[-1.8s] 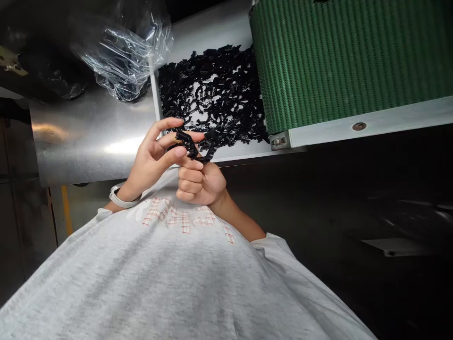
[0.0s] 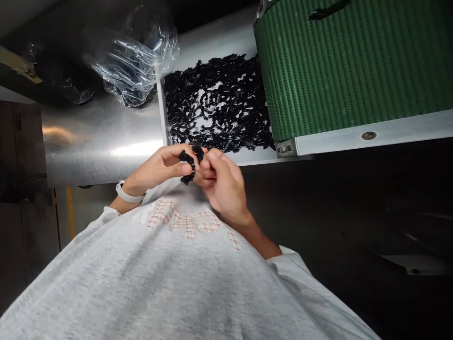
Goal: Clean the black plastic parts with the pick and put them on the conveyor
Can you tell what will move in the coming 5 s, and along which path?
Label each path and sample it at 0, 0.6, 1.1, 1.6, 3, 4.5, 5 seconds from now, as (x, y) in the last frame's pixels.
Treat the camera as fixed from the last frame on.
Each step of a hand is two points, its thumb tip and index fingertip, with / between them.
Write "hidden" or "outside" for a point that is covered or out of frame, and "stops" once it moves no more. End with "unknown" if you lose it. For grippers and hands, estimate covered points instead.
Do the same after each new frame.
small bunch of black plastic parts: (191, 162) (192, 164) (183, 152) (181, 151) (135, 43) hidden hidden
small bunch of black plastic parts: hidden hidden hidden hidden hidden (200, 150) (192, 138)
thin metal pick: hidden (236, 148) (221, 150) (208, 151) hidden hidden hidden
left hand: (195, 165)/(195, 171) (200, 171)/(194, 173) (185, 147)/(186, 159) (183, 145)/(189, 149) (144, 52)/(143, 49) (160, 139)/(165, 137) (192, 138)/(191, 142)
right hand: (208, 146)/(210, 168) (200, 145)/(200, 156) (194, 155)/(198, 162) (187, 158)/(189, 166) (191, 150)/(190, 164) (194, 149)/(198, 146) (184, 143)/(187, 135)

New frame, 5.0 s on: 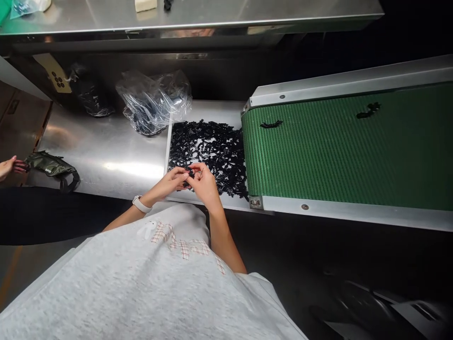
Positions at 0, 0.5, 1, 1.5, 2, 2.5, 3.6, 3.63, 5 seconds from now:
small bunch of black plastic parts: (190, 174) (192, 172) (193, 178) (191, 177) (188, 180) (187, 180) (189, 187) stops
left hand: (191, 174)/(189, 176) (188, 179)/(187, 173) (189, 189)/(191, 181) (186, 183)/(184, 176) (178, 175)/(181, 185) (174, 174)/(174, 183) (180, 177)/(178, 187) (181, 177)/(178, 187) (179, 183)/(175, 197)
right hand: (183, 175)/(187, 169) (185, 174)/(189, 167) (191, 170)/(191, 173) (185, 176)/(187, 175) (193, 174)/(190, 165) (195, 179)/(197, 179) (198, 188)/(183, 182) (197, 188)/(184, 182) (194, 183)/(194, 182)

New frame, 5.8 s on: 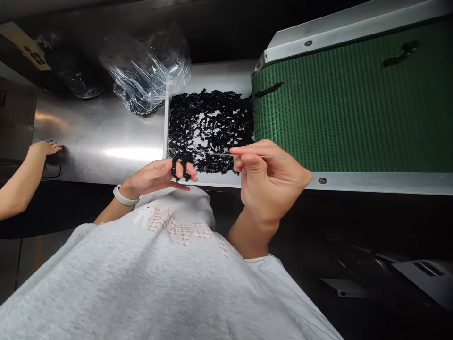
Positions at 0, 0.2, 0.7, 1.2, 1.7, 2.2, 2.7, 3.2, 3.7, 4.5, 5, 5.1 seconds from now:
small bunch of black plastic parts: (181, 167) (182, 168) (187, 176) (190, 181) (190, 180) (187, 175) (185, 173) (184, 173) stops
thin metal pick: (246, 156) (226, 163) (241, 182) (242, 196) (241, 196) (229, 191) (224, 184) (221, 180) (219, 179) (213, 177) stops
left hand: (171, 163)/(174, 179) (172, 164)/(179, 182) (179, 173)/(189, 195) (180, 179)/(185, 201) (181, 179)/(187, 202) (178, 174)/(190, 196) (177, 172)/(188, 193) (176, 172)/(187, 193) (176, 172)/(185, 192) stops
right hand: (240, 152)/(231, 149) (223, 163)/(221, 161) (224, 175)/(234, 178) (224, 192)/(225, 192) (221, 190)/(222, 190) (221, 187)/(211, 187) (214, 182)/(208, 182) (206, 173)/(206, 178) (200, 174)/(203, 177) (201, 174)/(192, 174) (196, 180)/(199, 178) (198, 178)/(195, 176)

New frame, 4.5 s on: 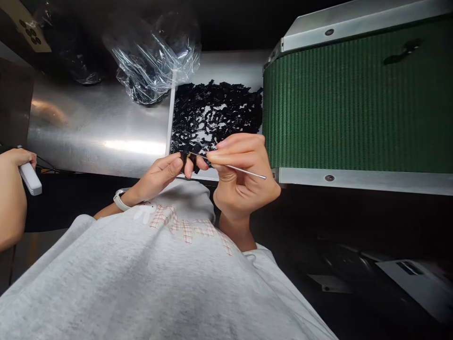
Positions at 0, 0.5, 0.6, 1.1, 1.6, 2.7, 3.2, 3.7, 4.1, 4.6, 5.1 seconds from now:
thin metal pick: (228, 165) (228, 170) (226, 168) (273, 181) (252, 187) (243, 177) (247, 179) (245, 175) (240, 173) (243, 174) (254, 172)
left hand: (181, 157)/(187, 178) (183, 159)/(190, 182) (183, 159)/(189, 181) (182, 159)/(171, 179) (184, 163)/(175, 183) (182, 161)/(183, 184) (185, 163)/(187, 188) (185, 162)/(185, 186) (184, 161)/(184, 185) (185, 161)/(182, 184) (183, 156)/(177, 179)
right hand: (215, 162)/(204, 162) (209, 168)/(211, 166) (212, 166)/(207, 164) (248, 175)/(248, 170) (230, 180)/(226, 177) (227, 170)/(215, 167) (225, 171)/(226, 173) (222, 169)/(220, 171) (228, 167)/(213, 165) (218, 164)/(220, 170) (236, 162)/(225, 164)

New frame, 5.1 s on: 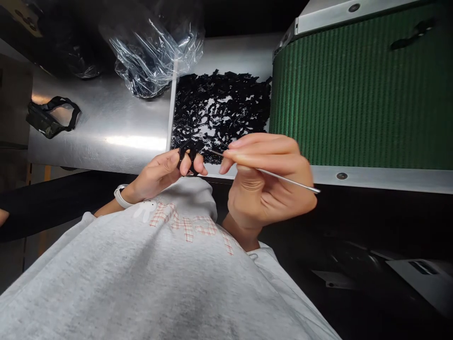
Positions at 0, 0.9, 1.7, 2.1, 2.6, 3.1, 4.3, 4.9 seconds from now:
small bunch of black plastic parts: (190, 154) (196, 163) (198, 169) (201, 167) (207, 157) (201, 151) (199, 153) (198, 155)
thin metal pick: (260, 170) (231, 149) (222, 149) (222, 147) (243, 148) (230, 153) (233, 161) (230, 165)
left hand: (182, 153)/(177, 176) (184, 163)/(174, 179) (190, 164)/(183, 182) (195, 159)/(179, 178) (199, 168)/(206, 177) (189, 164)/(199, 158) (193, 155)/(188, 155) (190, 154)/(192, 158)
right hand: (240, 159)/(226, 161) (209, 166)/(208, 159) (196, 159)/(208, 165) (208, 149)/(206, 162) (223, 146)/(213, 156) (208, 148)/(203, 146) (219, 142)/(207, 148) (218, 143)/(206, 150)

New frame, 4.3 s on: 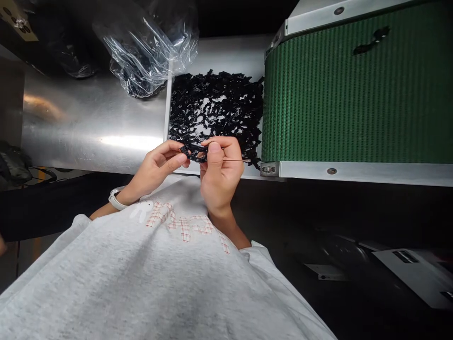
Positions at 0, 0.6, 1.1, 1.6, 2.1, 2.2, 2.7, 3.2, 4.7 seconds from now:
small bunch of black plastic parts: (194, 152) (193, 154) (193, 154) (192, 156) (189, 155) (188, 155) (187, 156) (182, 139) hidden
thin metal pick: (228, 160) (224, 164) (230, 151) (231, 153) (234, 153) (234, 153) (233, 155) (217, 145) hidden
left hand: (188, 154)/(184, 155) (185, 154)/(187, 158) (188, 160)/(193, 162) (183, 162)/(193, 166) (174, 155)/(182, 163) (172, 154)/(180, 161) (173, 159)/(181, 162) (175, 132)/(183, 141) (153, 134)/(157, 132)
right hand: (214, 141)/(202, 147) (212, 142)/(201, 149) (214, 138)/(209, 155) (213, 139)/(206, 155) (220, 138)/(207, 158) (218, 138)/(207, 157) (212, 140)/(207, 158) (205, 134)/(198, 147) (176, 155)/(181, 150)

